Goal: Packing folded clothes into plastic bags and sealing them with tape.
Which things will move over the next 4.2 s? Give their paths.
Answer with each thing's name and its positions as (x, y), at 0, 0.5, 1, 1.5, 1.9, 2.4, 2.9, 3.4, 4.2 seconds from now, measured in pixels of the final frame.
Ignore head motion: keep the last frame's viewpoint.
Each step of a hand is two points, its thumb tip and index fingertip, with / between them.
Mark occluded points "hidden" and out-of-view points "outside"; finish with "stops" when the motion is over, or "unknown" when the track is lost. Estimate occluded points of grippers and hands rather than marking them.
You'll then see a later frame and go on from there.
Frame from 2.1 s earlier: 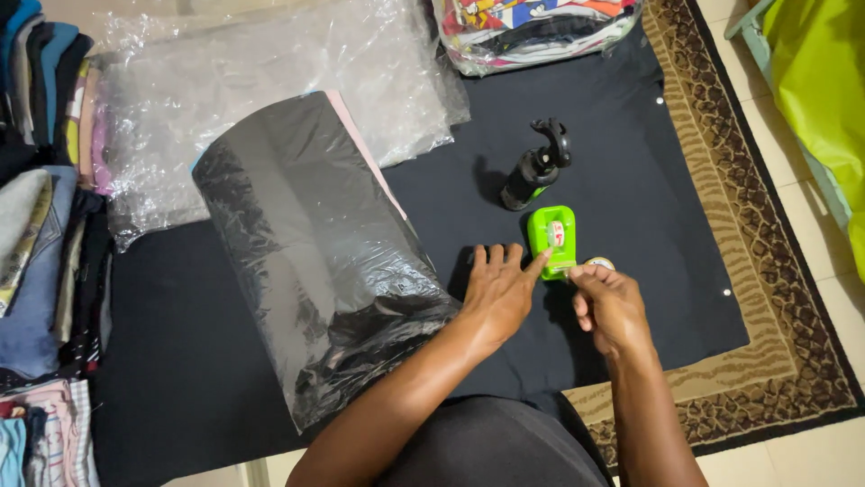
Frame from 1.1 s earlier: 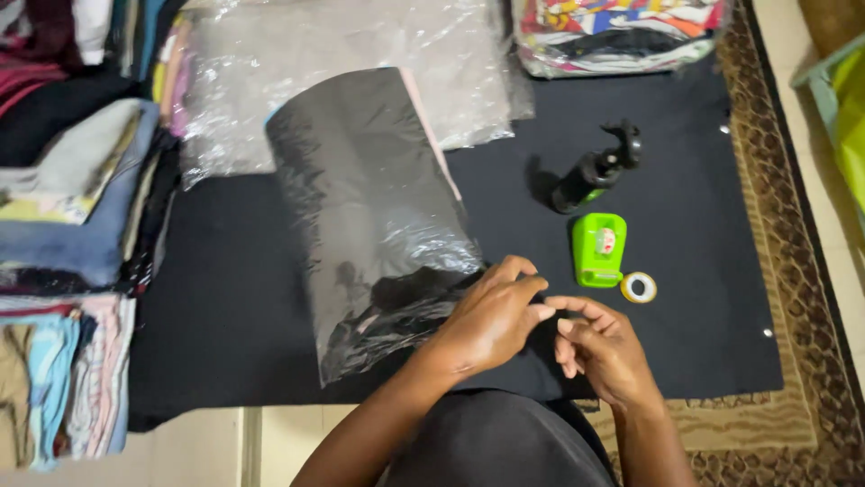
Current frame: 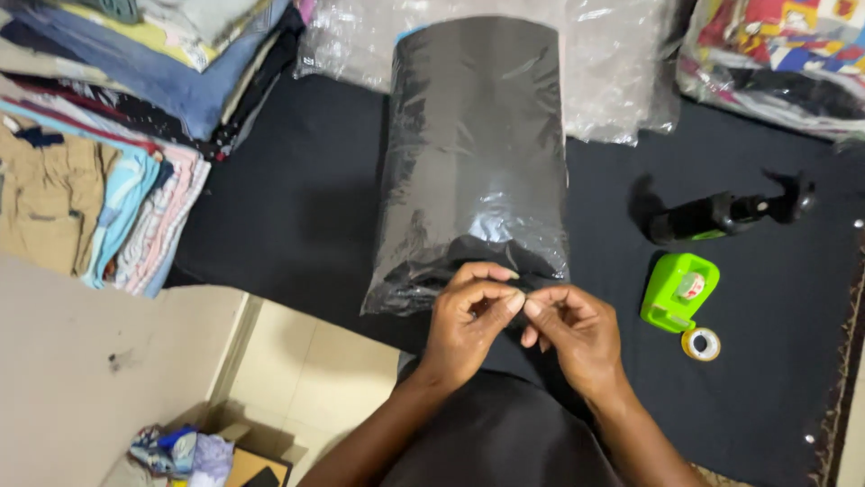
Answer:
strip of clear tape: (523, 295) (553, 297) hidden hidden hidden hidden hidden hidden hidden
left hand: (516, 302)/(515, 298) (435, 321)/(448, 282) (465, 303)/(467, 298) (458, 299)/(461, 300) (465, 316)/(465, 294) (459, 315)/(464, 316) (449, 288)/(440, 245) (422, 255)/(459, 209) (443, 265)/(463, 212)
right hand: (531, 304)/(527, 305) (566, 303)/(564, 303) (504, 341)/(515, 328) (472, 315)/(483, 305) (471, 302)/(482, 295) (485, 317)/(490, 316) (484, 338)/(486, 333) (471, 305)/(488, 304) (480, 251)/(493, 246)

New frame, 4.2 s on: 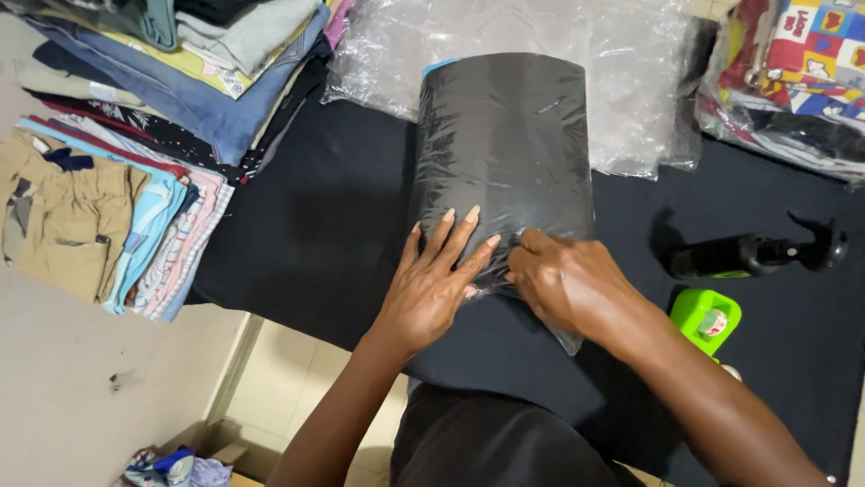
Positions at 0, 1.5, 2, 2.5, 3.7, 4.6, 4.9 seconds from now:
clear plastic bag of folded dark clothes: (504, 185) (508, 193) (510, 188) (503, 187) (544, 193) stops
strip of clear tape: hidden hidden hidden hidden (712, 353) (674, 370) (674, 366)
left hand: (473, 290)/(496, 239) (395, 325)/(392, 322) (423, 343)/(389, 290) (367, 288)/(373, 290) (699, 340)/(720, 295) (699, 346)/(726, 302) (684, 342)/(700, 294)
right hand: (514, 278)/(527, 273) (596, 339)/(602, 331) (582, 348)/(615, 301) (585, 323)/(588, 321) (729, 360)/(710, 359) (682, 375)/(671, 380) (685, 385)/(673, 369)

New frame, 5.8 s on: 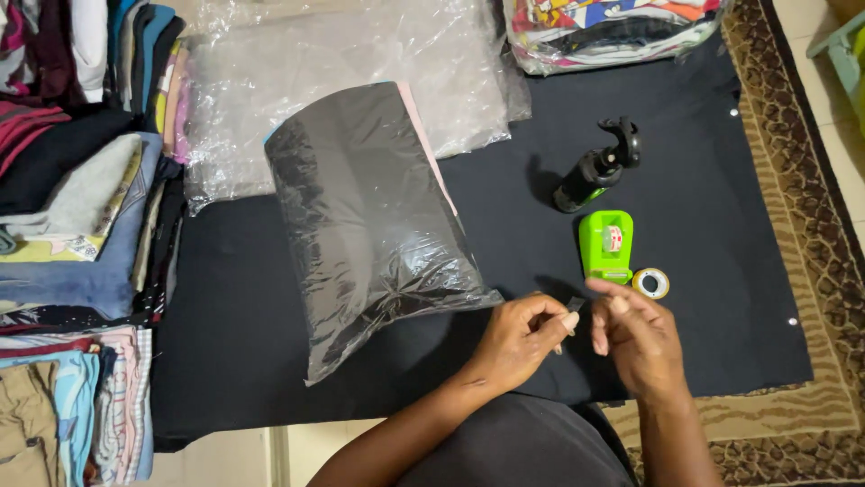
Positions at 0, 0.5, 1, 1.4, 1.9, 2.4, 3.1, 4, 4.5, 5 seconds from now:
clear plastic bag of folded dark clothes: (372, 219) (372, 219) (358, 221) (358, 226) (359, 226) (360, 232) (363, 236) (372, 230) stops
strip of clear tape: (574, 306) (549, 317) (530, 306) (492, 282) (480, 269) (478, 262) (476, 253) hidden hidden hidden
strip of clear tape: hidden hidden hidden hidden hidden hidden hidden (627, 285) (643, 302) (619, 309)
left hand: (571, 317)/(568, 325) (537, 331)/(535, 332) (480, 293)/(473, 289) (478, 268)/(464, 270) (470, 260)/(466, 269) (478, 271)/(467, 259) (469, 255)/(473, 242) (612, 282)/(611, 226) (622, 284)/(622, 226) (624, 279)/(624, 223)
right hand: (616, 300)/(592, 283) (564, 306)/(558, 305) (547, 304)/(543, 301) (503, 283)/(502, 280) (480, 268)/(481, 267) (471, 266)/(471, 265) (479, 251)/(479, 256) (639, 284)/(628, 294) (653, 305)/(648, 312) (625, 311)/(621, 319)

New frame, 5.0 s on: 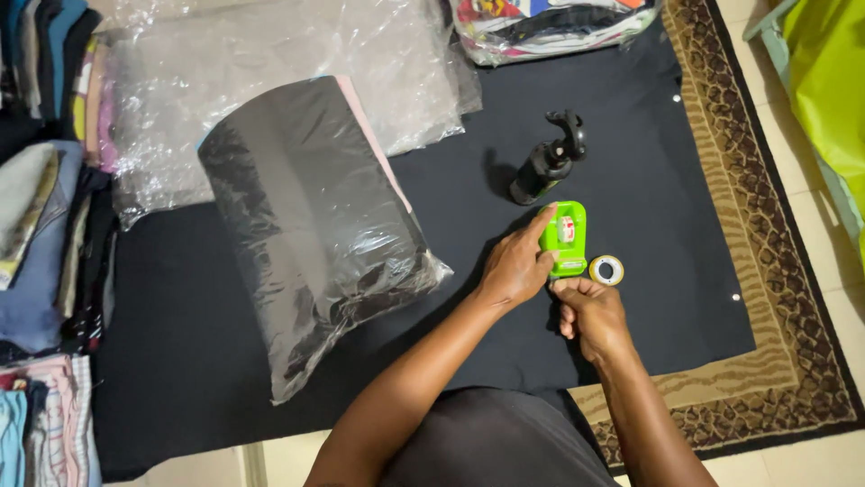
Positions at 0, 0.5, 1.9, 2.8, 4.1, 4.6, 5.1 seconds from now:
clear plastic bag of folded dark clothes: (314, 226) (314, 226) (314, 226) (309, 208) (324, 203) (330, 206) (343, 207)
strip of clear tape: (553, 283) (507, 269) (317, 337) (228, 355) hidden hidden hidden
left hand: (553, 253)/(549, 200) (499, 283)/(499, 277) (249, 419)/(243, 399) (274, 344)/(279, 342) (283, 343)/(281, 336) (284, 333)/(283, 337) (276, 324)/(284, 312)
right hand: (558, 284)/(555, 292) (520, 296)/(502, 273) (329, 335)/(321, 332) (232, 352)/(244, 354) (238, 339)/(255, 322) (247, 324)/(237, 298) (348, 175)/(368, 164)

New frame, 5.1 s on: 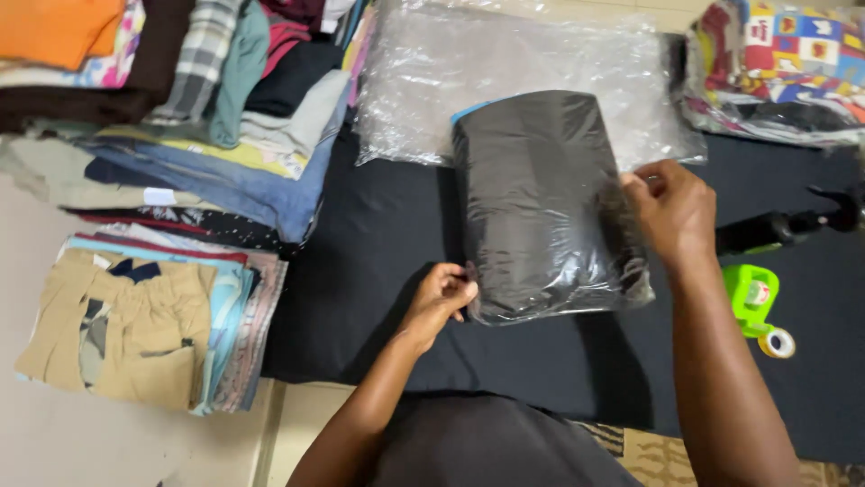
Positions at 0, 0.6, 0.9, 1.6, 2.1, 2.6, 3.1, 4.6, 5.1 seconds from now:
clear plastic bag of folded dark clothes: (547, 206) (528, 229) (528, 245) (534, 260) (528, 270) (520, 276) (512, 281) (521, 276) (531, 215)
left hand: (474, 286)/(470, 278) (460, 213)/(464, 210) (493, 193)/(457, 167) (558, 240)/(547, 195) (624, 220)/(583, 188) (645, 224)/(593, 213) (654, 270)/(619, 258) (478, 294)/(441, 252) (470, 197)/(467, 176)
right hand: (626, 177)/(641, 175) (583, 288)/(585, 284) (509, 349)/(517, 331) (694, 302)/(670, 298) (641, 308)/(631, 301) (625, 296)/(610, 266) (597, 294)/(594, 270) (585, 253)/(563, 218) (607, 222)/(595, 196)

